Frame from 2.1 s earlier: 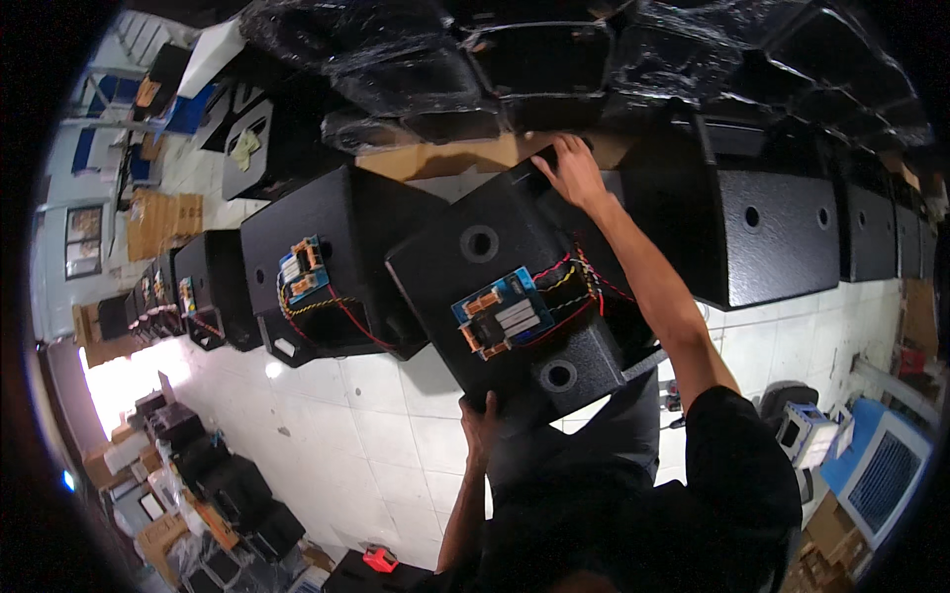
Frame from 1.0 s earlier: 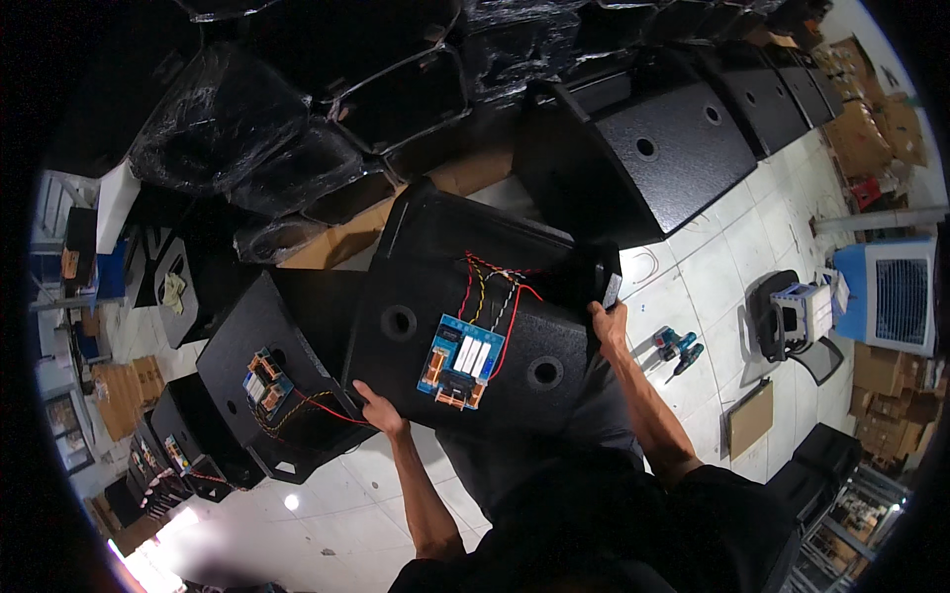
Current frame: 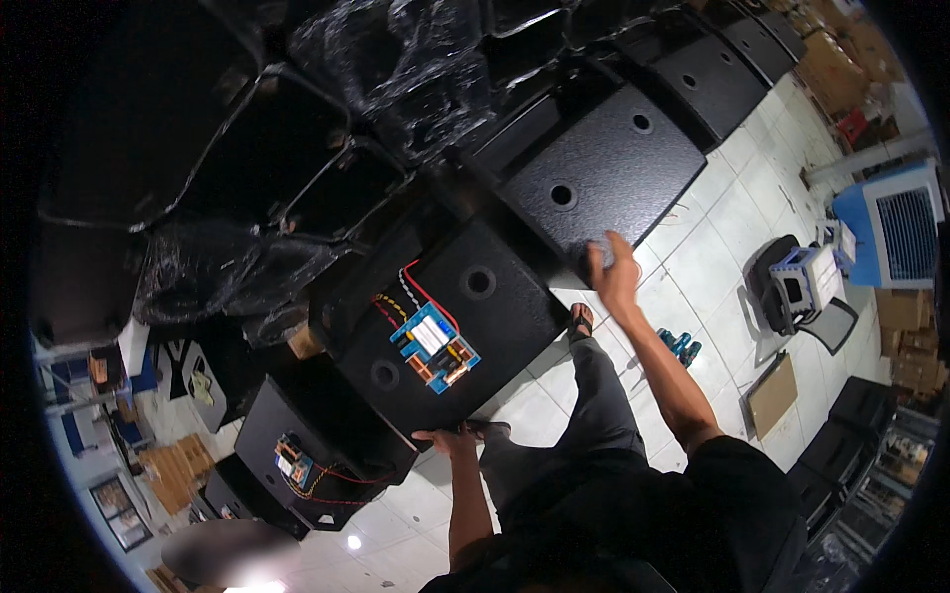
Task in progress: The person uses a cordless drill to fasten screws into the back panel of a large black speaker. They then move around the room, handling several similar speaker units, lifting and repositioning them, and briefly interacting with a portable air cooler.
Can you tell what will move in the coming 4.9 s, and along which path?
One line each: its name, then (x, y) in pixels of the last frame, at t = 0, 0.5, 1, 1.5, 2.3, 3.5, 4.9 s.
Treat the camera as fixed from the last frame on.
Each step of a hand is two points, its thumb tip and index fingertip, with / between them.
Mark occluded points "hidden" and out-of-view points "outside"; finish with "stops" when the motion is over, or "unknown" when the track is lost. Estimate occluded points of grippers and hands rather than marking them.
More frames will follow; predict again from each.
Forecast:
black speaker cabinet: (430, 319) (457, 299) (457, 299) (457, 299) (441, 328) (453, 284) (453, 284)
blue crossover board with wires: (435, 347) (444, 340) (444, 340) (444, 340) (434, 350) (446, 316) (547, 575)
black speaker cabinet: (594, 166) (584, 184) (587, 178) (596, 182) (607, 183) stops
left hand: (421, 421)/(439, 414) (528, 238)/(501, 243) (517, 209)/(510, 218) (528, 210)/(518, 222) (380, 394)/(385, 395) (435, 446)/(414, 440) (543, 508)/(531, 497)
right hand: (594, 247)/(609, 238) (666, 180)/(659, 206) (673, 175)/(666, 204) (684, 175)/(680, 204) (565, 311)/(556, 336) (397, 258)/(428, 225) (579, 483)/(576, 471)

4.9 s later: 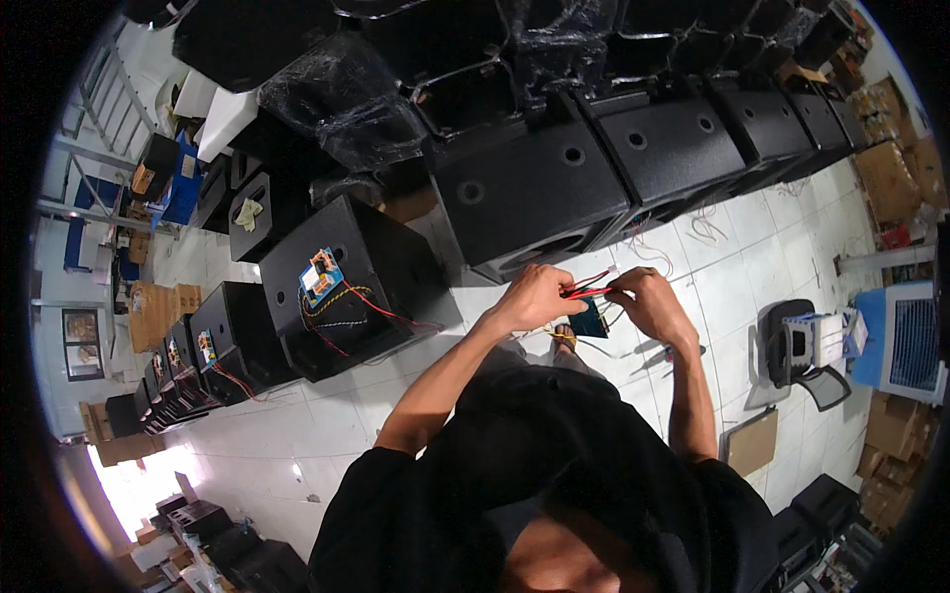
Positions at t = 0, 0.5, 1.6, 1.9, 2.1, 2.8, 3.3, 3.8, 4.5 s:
blue crossover board with wires: (586, 316) (624, 330) hidden hidden (545, 255) hidden hidden hidden hidden
black speaker cabinet: (349, 289) (349, 289) (349, 289) (349, 289) (349, 289) (349, 289) (349, 289) (333, 293) (327, 287)
left hand: (578, 306)/(566, 302) (638, 352)/(638, 350) (452, 434)/(452, 444) (472, 447)/(471, 445) (468, 446)/(467, 444) (472, 453)/(471, 449) (421, 428)/(420, 429) (331, 387)/(330, 385) (285, 254)/(280, 250)
right hand: (612, 297)/(610, 291) (641, 345)/(632, 340) (638, 354)/(644, 359) (613, 298)/(614, 300) (601, 289)/(596, 289) (601, 295)/(597, 295) (510, 327)/(511, 328) (411, 310)/(428, 297) (411, 299)/(424, 308)

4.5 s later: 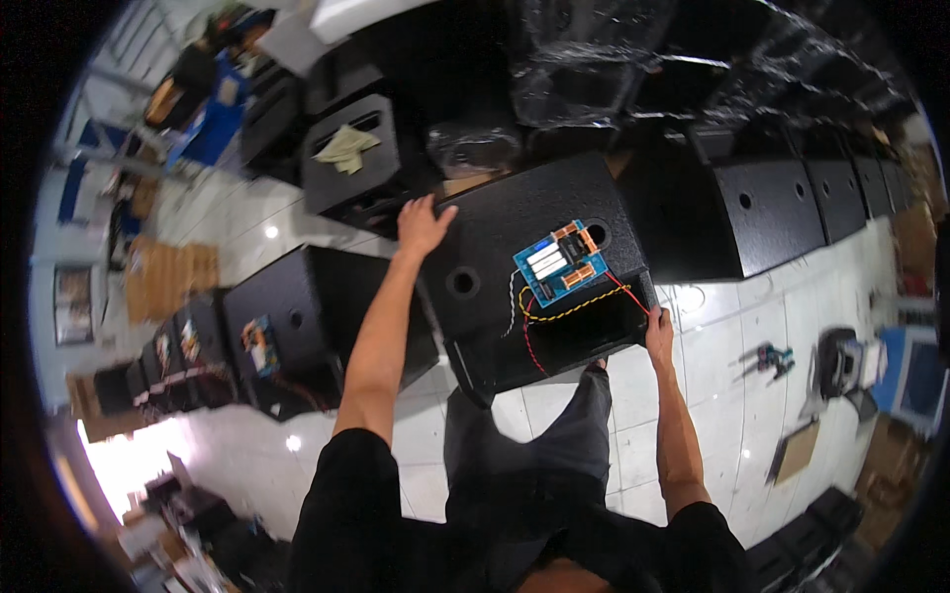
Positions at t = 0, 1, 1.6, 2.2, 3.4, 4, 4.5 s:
black speaker cabinet: (534, 274) (499, 312) (522, 308) (526, 315) (562, 238) (592, 252) (578, 258)
blue crossover board with wires: (560, 262) (505, 277) (508, 283) (507, 290) (577, 220) (588, 226) (582, 229)
left hand: (453, 213)/(433, 205) (452, 399)/(447, 415) (405, 280)/(391, 276) (410, 263)/(402, 278) (485, 293)/(491, 317) (482, 235)/(485, 243) (486, 208)/(475, 206)
right hand: (652, 305)/(652, 315) (523, 172)/(539, 178) (644, 381)/(640, 387) (542, 401)/(521, 401) (695, 291)/(678, 279) (672, 309)/(650, 328) (663, 311)/(631, 329)

